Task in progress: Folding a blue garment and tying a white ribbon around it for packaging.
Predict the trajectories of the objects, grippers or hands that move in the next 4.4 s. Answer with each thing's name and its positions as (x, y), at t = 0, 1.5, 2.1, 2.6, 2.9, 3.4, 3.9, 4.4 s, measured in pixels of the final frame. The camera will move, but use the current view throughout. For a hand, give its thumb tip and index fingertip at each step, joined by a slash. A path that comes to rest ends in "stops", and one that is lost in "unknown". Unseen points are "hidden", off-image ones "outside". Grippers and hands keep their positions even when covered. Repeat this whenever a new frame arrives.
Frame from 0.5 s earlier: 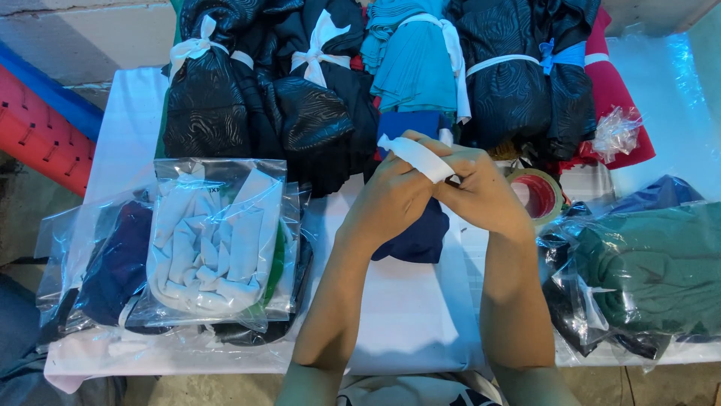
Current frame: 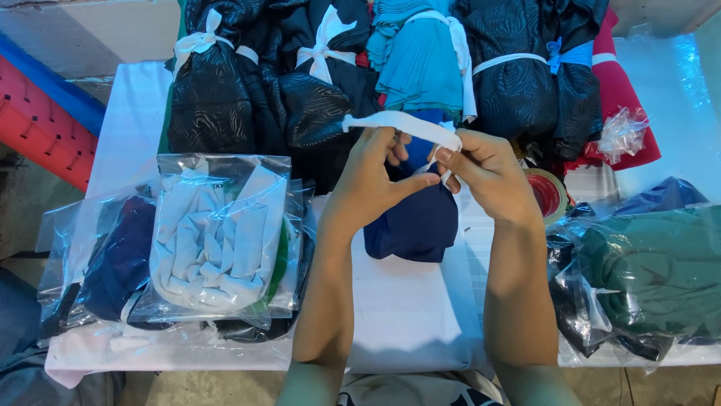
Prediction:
white fabric ribbon: (415, 127) (433, 140) (454, 171) (432, 152) (430, 164) (414, 163) (421, 165) (423, 161)
left hand: (433, 173)/(422, 128) (422, 140)/(421, 136) (455, 202)/(464, 157) (418, 153)/(444, 142) (407, 127)/(413, 171) (421, 170)/(406, 167) (416, 148)/(421, 157) (422, 137)/(424, 135)
right hand: (438, 151)/(433, 171) (456, 172)/(437, 185) (454, 160)/(431, 161) (450, 157)/(442, 148) (445, 183)/(433, 177) (473, 223)/(449, 200) (440, 147)/(418, 140) (445, 153)/(433, 142)

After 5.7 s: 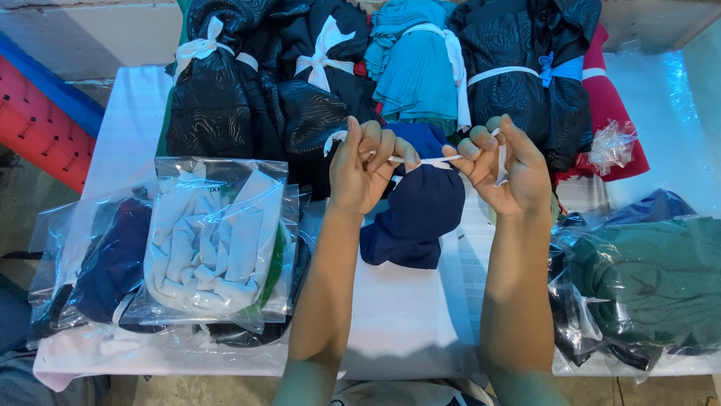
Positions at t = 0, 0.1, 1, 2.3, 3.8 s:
white fabric ribbon: (433, 161) (434, 165) (427, 179) (426, 183) (426, 154)
left hand: (351, 125)/(367, 160) (352, 123)/(368, 159) (362, 148)/(377, 177) (429, 209)/(428, 175) (402, 140)/(388, 164)
right hand: (517, 129)/(505, 143) (517, 126)/(506, 142) (530, 135)/(534, 158) (452, 177)/(439, 174) (449, 145)/(470, 171)

